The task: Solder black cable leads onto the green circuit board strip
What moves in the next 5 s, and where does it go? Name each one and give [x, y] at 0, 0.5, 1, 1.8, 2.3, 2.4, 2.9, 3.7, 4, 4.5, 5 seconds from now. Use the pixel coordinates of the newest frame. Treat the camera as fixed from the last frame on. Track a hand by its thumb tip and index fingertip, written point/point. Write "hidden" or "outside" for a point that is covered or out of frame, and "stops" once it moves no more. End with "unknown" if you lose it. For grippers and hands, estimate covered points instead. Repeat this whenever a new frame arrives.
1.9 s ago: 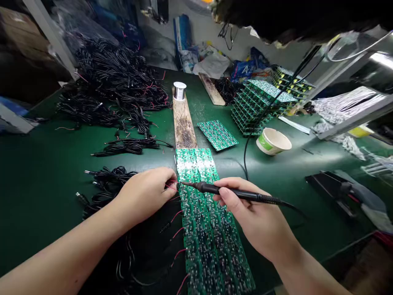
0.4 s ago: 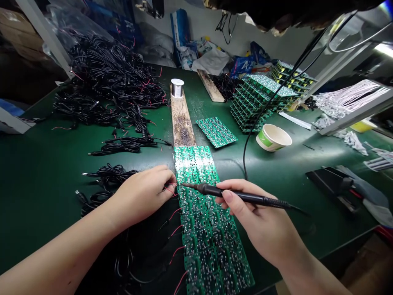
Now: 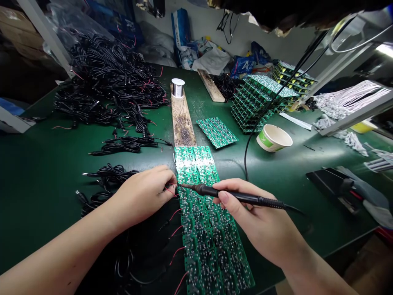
black soldering iron: [232, 195] [240, 193] [216, 138] [215, 135] [228, 153] [232, 161] [222, 176] [228, 171] [233, 173] [235, 177] [227, 180]
left hand: [172, 186]/[170, 191] [174, 184]/[171, 186] [171, 164]/[171, 171] [170, 169]/[171, 174] [170, 171]/[172, 174] [170, 171]/[171, 174] [172, 171]/[170, 175] [172, 172]/[170, 175] [172, 172]/[170, 176] [175, 171]/[173, 175] [173, 173]/[171, 178]
right hand: [221, 192]/[213, 191] [228, 189]/[220, 188] [205, 136]/[202, 137] [204, 134]/[202, 136] [222, 152]/[217, 150] [223, 160]/[218, 157] [214, 174]/[208, 173] [218, 169]/[211, 168] [224, 171]/[217, 168] [226, 175]/[218, 173] [217, 177]/[210, 177]

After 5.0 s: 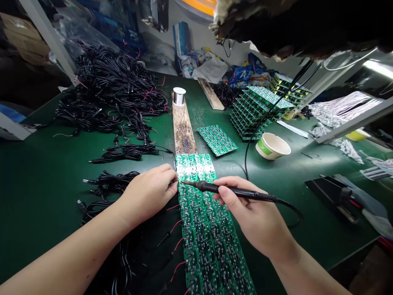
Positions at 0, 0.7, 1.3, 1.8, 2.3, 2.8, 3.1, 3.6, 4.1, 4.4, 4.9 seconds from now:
black soldering iron: [229, 191] [235, 184] [244, 184] [232, 175] [219, 172] [216, 173] [225, 151] [213, 143] [232, 161] [238, 174] [223, 180]
left hand: [174, 181]/[172, 187] [175, 181]/[171, 187] [174, 179]/[173, 182] [172, 167]/[172, 171] [174, 169]/[172, 173] [174, 170]/[172, 174] [174, 169]/[172, 175] [170, 169]/[175, 173] [168, 168]/[175, 171] [172, 167]/[174, 173] [175, 171]/[170, 175]
right hand: [220, 188]/[213, 188] [225, 183]/[218, 180] [234, 181]/[226, 178] [224, 171]/[218, 170] [211, 169]/[206, 169] [207, 171]/[201, 172] [217, 149]/[213, 150] [204, 142]/[202, 143] [224, 159]/[219, 158] [228, 173]/[222, 169] [216, 179]/[210, 177]

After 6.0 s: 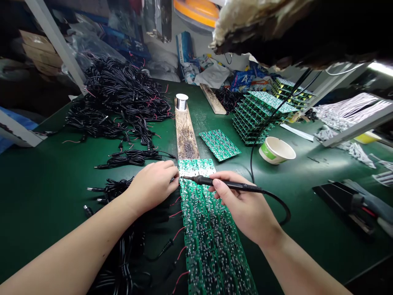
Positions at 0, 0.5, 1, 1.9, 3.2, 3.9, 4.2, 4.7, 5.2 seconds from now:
black soldering iron: [221, 184] [239, 178] [244, 180] [246, 188] [242, 166] [217, 151] [217, 149] [222, 166] [218, 170]
bundled black cable: [131, 157] [131, 157] [130, 153] hidden [127, 168] stops
left hand: [177, 177]/[173, 181] [177, 176]/[173, 181] [159, 157]/[158, 161] unknown
right hand: [216, 182]/[209, 181] [231, 175]/[224, 170] [239, 180]/[234, 172] [236, 183]/[231, 174] [237, 161]/[230, 162] [212, 148]/[208, 149] [212, 148]/[209, 149] [217, 164]/[211, 165] [212, 167]/[207, 168]

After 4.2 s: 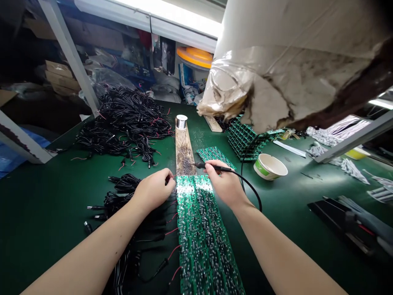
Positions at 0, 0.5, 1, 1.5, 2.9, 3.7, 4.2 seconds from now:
black soldering iron: [212, 167] [216, 183] [213, 187] [210, 187] [214, 167] [212, 181] [209, 183]
right hand: [208, 166]/[205, 166] [211, 181]/[207, 182] [207, 184]/[203, 185] [205, 184]/[202, 186] [210, 165]/[207, 165] [208, 178]/[205, 179] [204, 181]/[200, 182]

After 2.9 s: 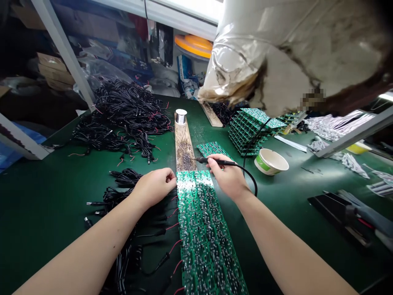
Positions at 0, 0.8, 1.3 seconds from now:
black soldering iron: [215, 161] [213, 176] [210, 177]
right hand: [210, 159]/[207, 160] [209, 172]/[205, 174] [205, 176]/[201, 177]

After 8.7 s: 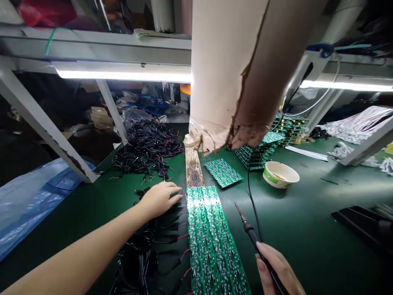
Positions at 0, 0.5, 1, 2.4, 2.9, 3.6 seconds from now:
black soldering iron: [258, 246] hidden hidden [272, 263] [273, 268] [270, 267]
bundled black cable: [146, 193] [155, 196] stops
left hand: [179, 195]/[178, 193] [147, 164]/[143, 165] [143, 184]/[133, 194] unknown

